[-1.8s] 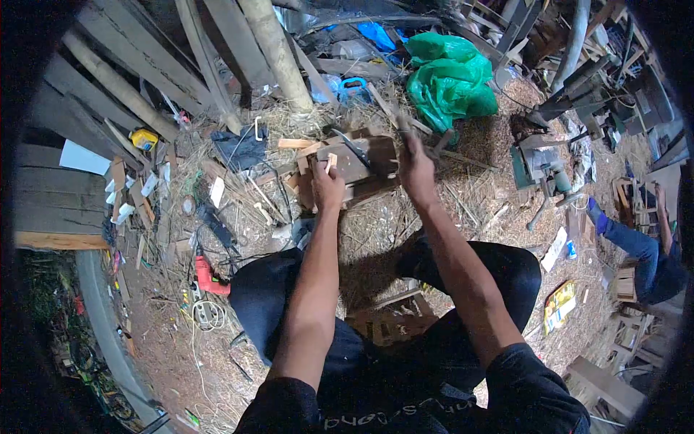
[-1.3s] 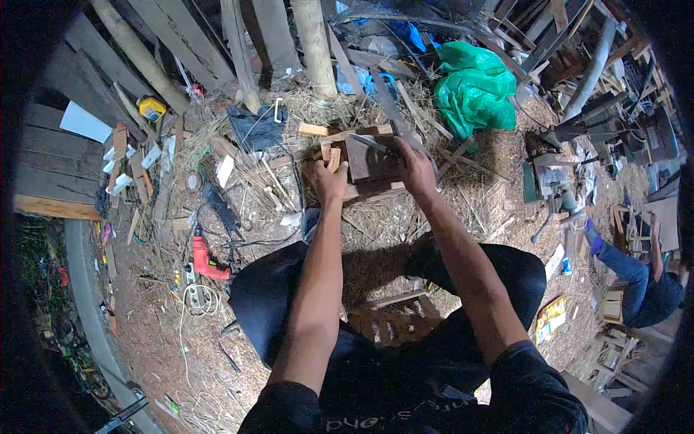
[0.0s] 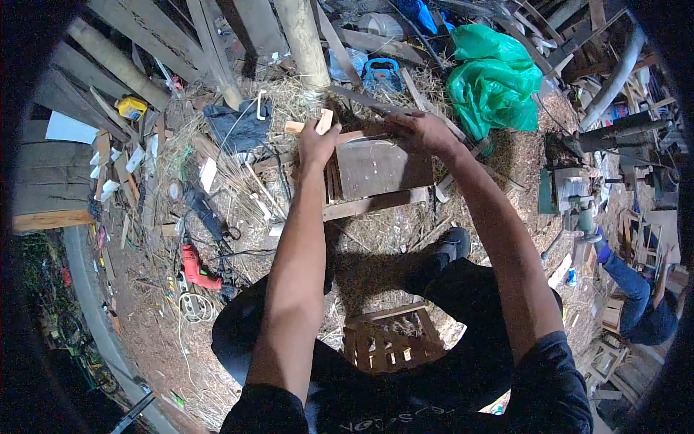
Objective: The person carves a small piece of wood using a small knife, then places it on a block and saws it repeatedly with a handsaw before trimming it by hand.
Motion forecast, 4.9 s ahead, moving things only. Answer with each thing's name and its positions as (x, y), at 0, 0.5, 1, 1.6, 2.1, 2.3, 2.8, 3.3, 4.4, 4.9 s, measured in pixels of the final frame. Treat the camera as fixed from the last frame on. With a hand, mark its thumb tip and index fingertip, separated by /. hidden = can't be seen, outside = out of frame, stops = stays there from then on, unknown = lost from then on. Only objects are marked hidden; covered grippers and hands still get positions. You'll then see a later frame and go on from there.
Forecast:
handsaw with wooden handle: (375, 105) (451, 138) (407, 185) (406, 182) (405, 183) (408, 190) (404, 177) (421, 153) (407, 182) (411, 188)
small carved wood piece: (324, 122) (388, 155) (389, 152) (389, 149) (388, 148) (390, 150) (387, 158) (387, 158) (392, 156) (396, 161)
left hand: (333, 126)/(323, 123) (384, 162)/(385, 154) (387, 166)/(383, 157) (381, 166)/(384, 153) (379, 166)/(385, 155) (380, 166)/(385, 155) (381, 171)/(386, 163) (388, 173)/(388, 157) (386, 166)/(384, 155) (388, 173)/(389, 165)
right hand: (402, 134)/(391, 120) (453, 180)/(459, 166) (414, 240)/(427, 224) (413, 241)/(424, 226) (411, 240)/(428, 218) (413, 250)/(430, 231) (406, 231)/(422, 211) (427, 214)/(443, 198) (409, 237)/(423, 220) (416, 240)/(428, 222)

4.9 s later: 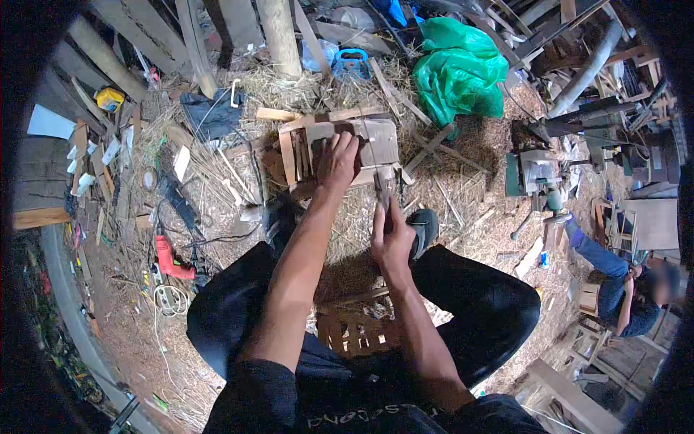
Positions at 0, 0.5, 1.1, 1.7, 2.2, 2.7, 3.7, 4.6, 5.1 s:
handsaw with wooden handle: (375, 161) (373, 152) (373, 149) (377, 168) (378, 170) (374, 149) (380, 174) (380, 152) (374, 150)
right hand: (381, 210)/(392, 193) (383, 205)/(393, 189) (387, 192)/(388, 182) (386, 221)/(395, 206) (390, 221)/(399, 205) (385, 198)/(392, 184) (390, 223)/(397, 207) (394, 207)/(402, 191) (387, 200)/(393, 186)

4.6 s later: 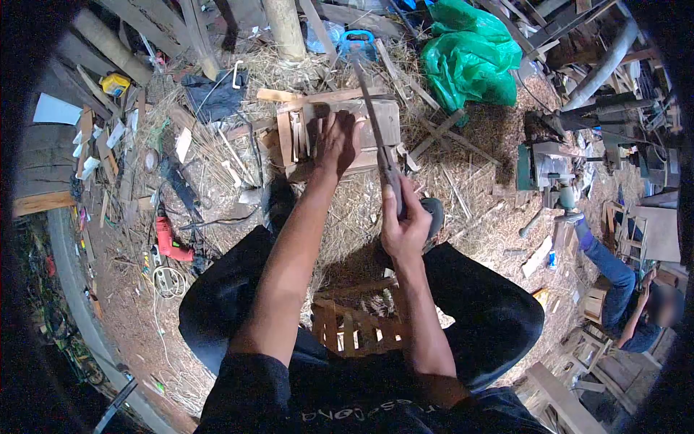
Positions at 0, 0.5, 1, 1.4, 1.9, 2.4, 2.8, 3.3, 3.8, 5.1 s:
handsaw with wooden handle: (376, 130) (372, 129) (377, 141) (377, 153) (374, 134) (374, 138) (375, 141) (376, 138) (377, 142) outside
small carved wood piece: (359, 119) (358, 117) (359, 118) (361, 119) (358, 118) (361, 117) (361, 119) (363, 123) (361, 119) (425, 76)
left hand: (360, 125)/(357, 117) (356, 128)/(353, 121) (353, 130)/(358, 119) (353, 129)/(356, 119) (350, 130)/(356, 118) (353, 129)/(355, 114) (353, 130)/(355, 119) (355, 134)/(358, 125) (352, 132)/(356, 122) (478, 103)/(434, 53)
right hand: (390, 191)/(400, 174) (383, 183)/(391, 169) (386, 200)/(395, 185) (391, 207)/(399, 193) (386, 190)/(397, 175) (385, 201)/(399, 197) (383, 209)/(403, 191) (387, 198)/(400, 178) (388, 200)/(403, 179) (542, 105)/(500, 87)

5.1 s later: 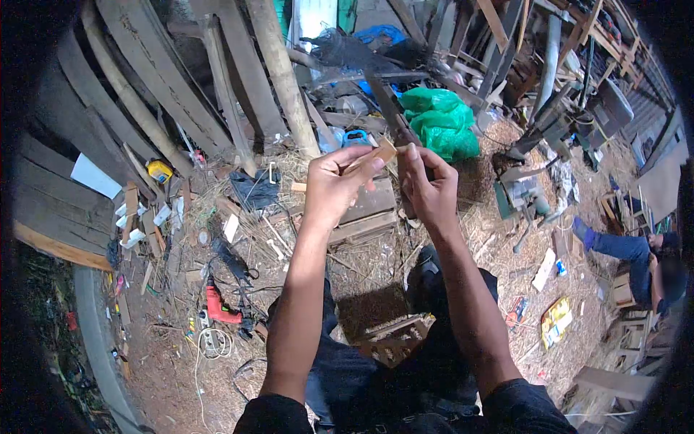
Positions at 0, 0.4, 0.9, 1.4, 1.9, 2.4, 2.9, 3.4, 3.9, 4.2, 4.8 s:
handsaw with wooden handle: (393, 119) (407, 125) (413, 129) (409, 130) (407, 130) (408, 134) (441, 150) (378, 185) (373, 194) stops
small carved wood piece: (372, 159) (387, 162) (385, 156) (380, 156) (380, 155) (384, 165) (363, 178) (366, 191) stops
left hand: (380, 162)/(374, 152) (394, 165)/(387, 153) (382, 156)/(374, 145) (374, 154)/(369, 147) (376, 156)/(372, 145) (381, 168)/(378, 155) (358, 186)/(359, 175) (359, 202)/(356, 189) (360, 197)/(362, 190) (361, 201)/(363, 194) (362, 202)/(364, 196)
right hand: (406, 154)/(398, 154) (416, 160)/(410, 160) (422, 165)/(415, 164) (418, 165)/(411, 165) (417, 162)/(410, 158) (415, 165)/(409, 166) (444, 180)/(459, 173) (389, 219)/(395, 211) (382, 223)/(388, 216) stops

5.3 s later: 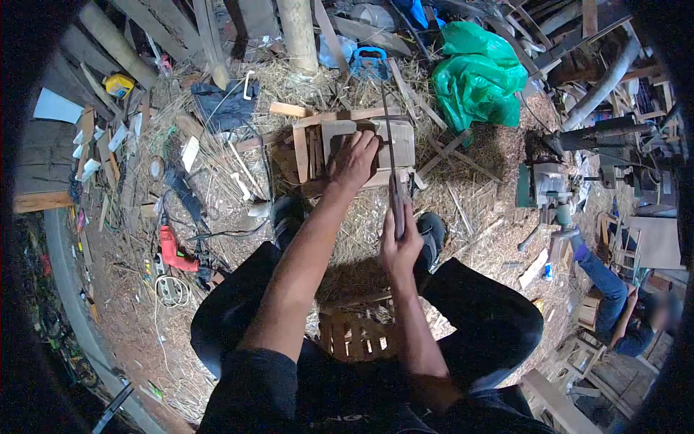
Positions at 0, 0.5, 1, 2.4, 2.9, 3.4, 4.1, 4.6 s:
handsaw with wooden handle: (391, 158) (390, 145) (394, 162) (395, 183) (397, 170) (397, 172) (397, 170) (394, 145)
right hand: (390, 216)/(402, 203) (390, 192)/(402, 178) (393, 216)/(407, 201) (391, 238)/(404, 222) (396, 221)/(410, 205) (398, 229)/(410, 213) (398, 225)/(408, 210) (396, 189)/(408, 175)

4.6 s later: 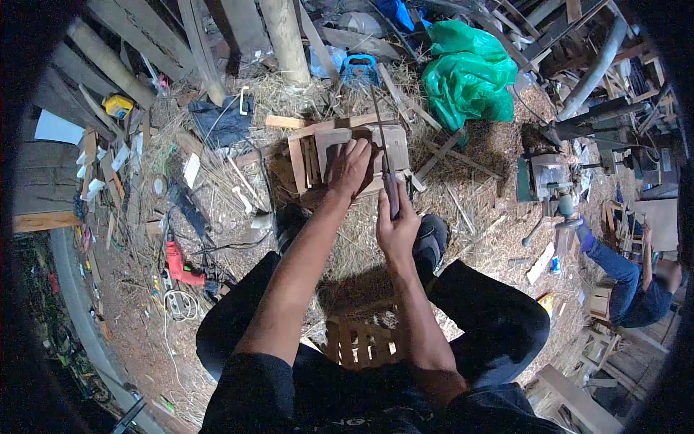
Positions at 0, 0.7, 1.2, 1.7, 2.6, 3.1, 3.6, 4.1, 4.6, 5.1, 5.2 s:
handsaw with wooden handle: (384, 149) (499, 12) (558, 2) outside hidden hidden hidden hidden (403, 136) (387, 144) (387, 144)
small carved wood piece: (374, 149) (404, 63) (450, 150) (432, 135) hidden hidden hidden hidden (371, 141) stops
left hand: (370, 156)/(371, 147) (422, 82)/(409, 23) (477, 183)/outside (440, 172)/(430, 3) unknown
right hand: (389, 191)/(401, 177) (517, 83)/(524, 56) (572, 186)/(580, 87) (552, 188)/(567, 79) unknown

